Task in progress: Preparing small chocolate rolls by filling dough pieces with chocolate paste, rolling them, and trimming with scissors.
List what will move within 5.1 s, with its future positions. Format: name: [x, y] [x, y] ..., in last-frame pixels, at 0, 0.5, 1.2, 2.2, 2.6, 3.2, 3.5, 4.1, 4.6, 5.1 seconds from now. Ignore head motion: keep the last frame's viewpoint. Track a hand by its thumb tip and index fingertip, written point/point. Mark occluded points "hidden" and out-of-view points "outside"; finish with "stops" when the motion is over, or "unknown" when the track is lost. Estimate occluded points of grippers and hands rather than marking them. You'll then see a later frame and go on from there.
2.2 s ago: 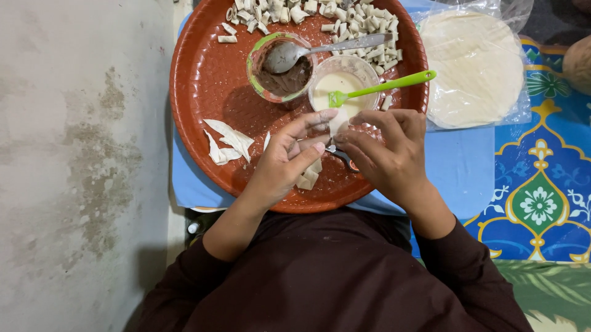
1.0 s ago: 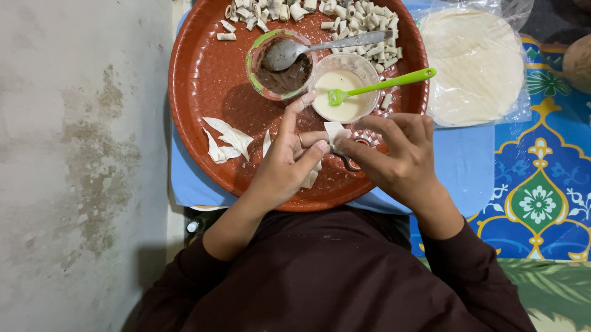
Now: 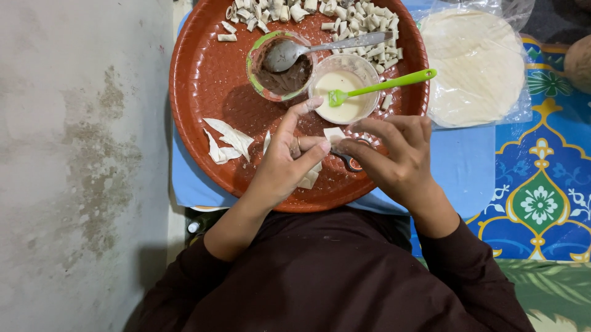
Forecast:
green silicone pastry brush: [380, 86] [380, 86] [380, 86] [380, 86] [383, 88] [394, 91] [394, 91] [402, 90] [403, 106] [396, 107]
small dough strip with chocolate filling: [334, 136] [334, 135] [338, 134] [324, 125] [326, 124] stops
left hand: [327, 146]/[320, 101] [326, 141]/[322, 100] [338, 147]/[315, 86] [320, 129]/[309, 109] [322, 131]/[305, 107] [320, 128]/[298, 106] [321, 128]/[299, 105] [323, 129]/[300, 114] [320, 128]/[291, 102] [319, 130]/[286, 103]
right hand: [345, 139]/[347, 146] [341, 144]/[339, 149] [345, 149]/[360, 107] [386, 103]/[427, 94] [394, 84]/[391, 76] [425, 74]/[420, 73] [425, 73]/[419, 74] [433, 78]/[431, 73] [437, 104]/[438, 99] [422, 111]/[422, 108]

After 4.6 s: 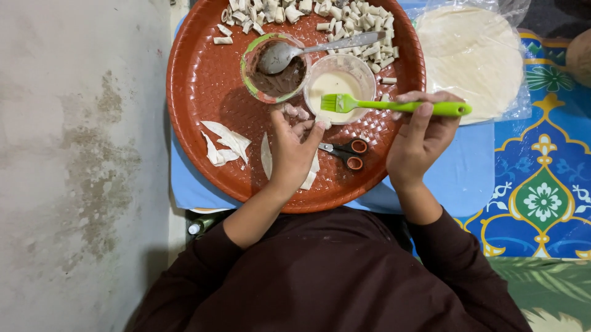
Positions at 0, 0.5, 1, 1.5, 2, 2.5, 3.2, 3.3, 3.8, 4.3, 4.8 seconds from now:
green silicone pastry brush: [395, 106] [388, 107] [385, 119] [383, 126] [376, 98] [377, 86] stops
left hand: [316, 129]/[287, 103] [316, 131]/[283, 105] [315, 131]/[283, 104] [313, 129]/[276, 101] [315, 130]/[281, 100] [316, 134]/[281, 106] [310, 135]/[296, 114] [309, 136]/[296, 115] [309, 137]/[291, 108] [307, 137]/[296, 114] [308, 136]/[288, 103]
right hand: [431, 103]/[431, 98] [415, 110]/[415, 107] [420, 122]/[422, 116] [411, 127]/[413, 128] [389, 84]/[409, 68] [330, 136]/[328, 125] [330, 129]/[335, 134] [330, 130]/[333, 135] [331, 127]/[335, 130] stops

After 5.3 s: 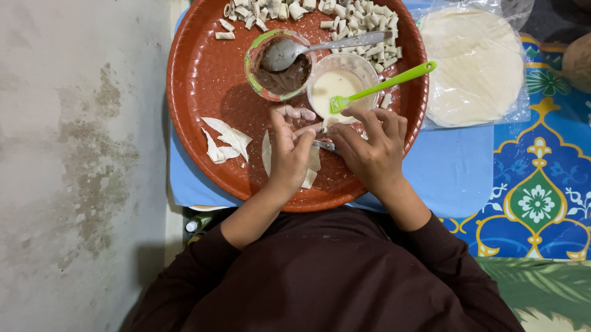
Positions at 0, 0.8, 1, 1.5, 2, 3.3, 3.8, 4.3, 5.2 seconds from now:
small dough strip with chocolate filling: [329, 124] [328, 124] [328, 125] [330, 124] [328, 127] [422, 37] [384, 12] hidden hidden
thin white dough piece: hidden hidden hidden hidden hidden hidden hidden [296, 142] [317, 132]
left hand: [310, 136]/[297, 108] [309, 134]/[294, 104] [311, 135]/[299, 110] [312, 135]/[301, 117] [312, 136]/[303, 117] [305, 133]/[308, 125] [295, 144]/[295, 128] [301, 156]/[293, 132] [307, 130]/[314, 118]
right hand: [332, 126]/[338, 129] [335, 125]/[339, 127] [335, 124]/[339, 128] [338, 123]/[339, 126] [333, 126]/[335, 125] [432, 34]/[421, 50] [389, 8]/[399, 12] [416, 13]/[451, 41] [328, 138]/[333, 117]

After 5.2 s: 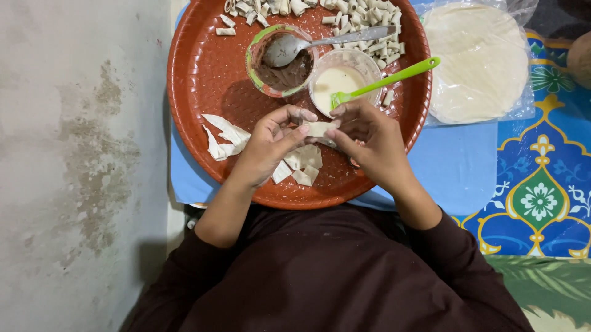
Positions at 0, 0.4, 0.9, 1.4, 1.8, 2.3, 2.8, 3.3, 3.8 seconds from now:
thin white dough piece: [319, 129] [321, 128] [317, 128] [327, 119] [341, 129] [318, 130] [301, 121] [297, 113] [298, 112]
left hand: [310, 127]/[316, 115] [308, 126]/[313, 121] [304, 125]/[297, 109] [299, 122]/[297, 102] [336, 164]/[337, 130] [317, 134]/[321, 126] [299, 129]/[298, 109] [295, 122]/[292, 105] [295, 119]/[294, 107]
right hand: [331, 135]/[336, 113] [334, 121]/[337, 118] [339, 131]/[342, 141] [348, 139]/[348, 143] [344, 125]/[353, 110] [357, 83]/[354, 77] [319, 37]/[321, 23] [310, 45]/[316, 42] [314, 16]/[326, 24]

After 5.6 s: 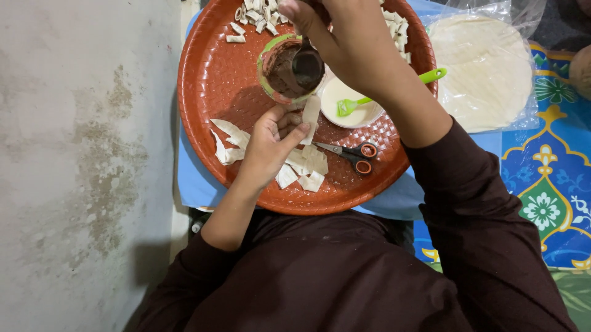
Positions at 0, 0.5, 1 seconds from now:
metal spoon: hidden [315, 31] [382, 103]
thin white dough piece: [310, 118] [311, 133] [325, 134]
left hand: [310, 126]/[306, 108] [311, 131]/[297, 119] [323, 139]/[325, 117]

